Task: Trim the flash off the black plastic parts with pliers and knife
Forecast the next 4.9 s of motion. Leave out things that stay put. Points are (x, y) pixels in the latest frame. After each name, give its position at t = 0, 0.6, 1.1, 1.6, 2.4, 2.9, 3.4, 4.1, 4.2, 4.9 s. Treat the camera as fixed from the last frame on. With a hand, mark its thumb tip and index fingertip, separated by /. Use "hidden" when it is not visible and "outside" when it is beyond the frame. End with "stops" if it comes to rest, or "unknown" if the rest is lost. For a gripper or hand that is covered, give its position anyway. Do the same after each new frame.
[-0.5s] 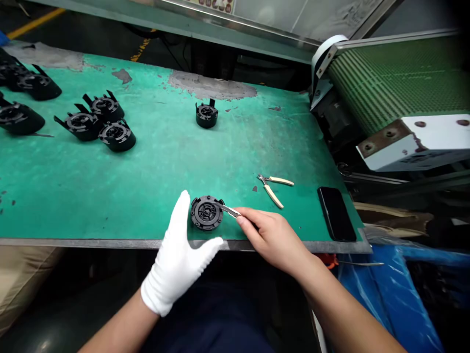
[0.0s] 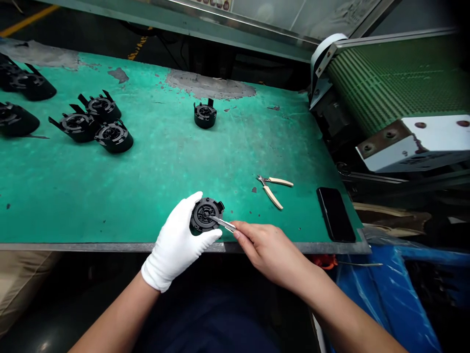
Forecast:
craft knife with cream handle: (231, 227) (224, 236) (227, 218) (227, 217) (234, 232) (242, 225) (230, 224) (240, 230) (235, 238) (230, 239)
left hand: (218, 230)/(200, 194) (221, 231)/(200, 196) (219, 228)/(199, 197) (218, 226)/(201, 197) (225, 228)/(201, 200) (220, 231)/(205, 200) (208, 231)/(211, 193) (219, 236)/(204, 202) (222, 239)/(202, 204) (225, 241)/(204, 203)
right hand: (236, 234)/(227, 229) (230, 242)/(221, 233) (233, 224)/(227, 214) (235, 222)/(228, 211) (241, 236)/(235, 230) (248, 230)/(238, 223) (236, 227)/(232, 222) (246, 235)/(239, 236) (244, 244)/(234, 237) (239, 249)/(226, 236)

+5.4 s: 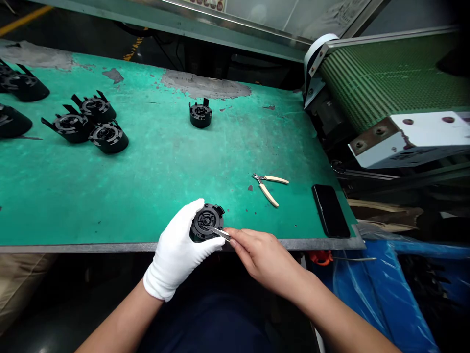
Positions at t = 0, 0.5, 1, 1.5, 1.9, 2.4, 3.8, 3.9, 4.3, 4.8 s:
black round plastic part: (207, 223) (208, 222) (188, 213) (204, 221) (209, 223) (212, 224) (202, 217) (201, 218) (199, 217) (198, 220)
craft knife with cream handle: (225, 235) (225, 237) (241, 222) (229, 218) (229, 217) (225, 215) (215, 230) (215, 230) (228, 226) (203, 267)
left hand: (222, 239)/(201, 202) (222, 238)/(203, 203) (198, 218)/(179, 182) (208, 230)/(201, 192) (215, 227)/(202, 197) (217, 227)/(202, 199) (205, 229)/(196, 193) (206, 231)/(196, 194) (211, 232)/(194, 197) (205, 229)/(192, 197)
right hand: (233, 244)/(221, 232) (232, 245)/(219, 235) (248, 228)/(236, 219) (237, 220)/(229, 215) (236, 221)/(230, 214) (232, 220)/(227, 213) (224, 236)/(216, 229) (222, 237)/(215, 231) (230, 233)/(221, 237) (206, 255)/(195, 268)

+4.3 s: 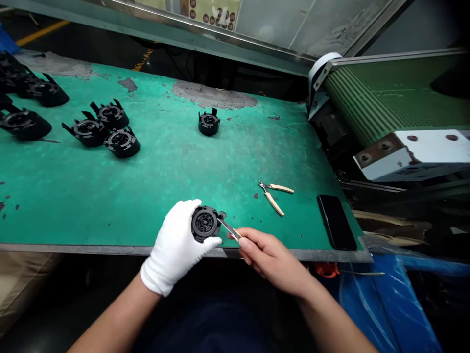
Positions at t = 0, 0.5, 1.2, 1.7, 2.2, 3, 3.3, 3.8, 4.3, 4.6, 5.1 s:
black round plastic part: (206, 224) (204, 227) (202, 228) (200, 230) (202, 222) (206, 218) (206, 218) (208, 217) (201, 262) stops
craft knife with cream handle: (234, 233) (210, 275) (220, 284) (202, 285) (265, 242) (245, 198) (234, 218) (249, 201) (229, 269) (219, 271) (210, 263)
left hand: (217, 240)/(200, 204) (210, 236)/(198, 204) (213, 236)/(192, 210) (212, 235)/(193, 209) (177, 222)/(183, 196) (221, 225)/(204, 195) (221, 225)/(204, 196) (221, 223)/(203, 193) (193, 253)/(194, 234) (196, 250)/(197, 238) (193, 254)/(197, 241)
right hand: (237, 240)/(227, 245) (213, 263)/(202, 276) (228, 279)/(210, 297) (204, 286)/(195, 300) (268, 239)/(255, 233) (250, 205)/(245, 198) (242, 221)/(233, 215) (249, 208)/(241, 199) (215, 278)/(209, 267) (228, 270)/(210, 282) (215, 266)/(216, 285)

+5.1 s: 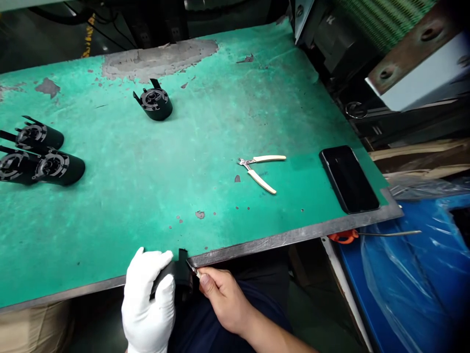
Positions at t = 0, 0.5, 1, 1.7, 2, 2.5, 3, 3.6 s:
black round plastic part: (176, 277) (178, 295) (167, 319) (167, 281) (166, 281) (166, 284) stops
craft knife with cream handle: (197, 272) (208, 295) (191, 272) (192, 279) (191, 275) (192, 274) (193, 278) (192, 273)
left hand: (167, 275)/(168, 260) (170, 293)/(168, 277) (179, 336)/(149, 282) (183, 278)/(168, 271) (182, 276)/(168, 274) (182, 276)/(169, 278) (182, 282)/(176, 286) (182, 282)/(176, 290)
right hand: (201, 276)/(208, 293) (191, 316)/(193, 269) (171, 311)/(159, 301) (196, 282)/(190, 298) (195, 277)/(196, 296) (197, 277)/(206, 296) (197, 280)/(197, 297) (196, 274)/(205, 293)

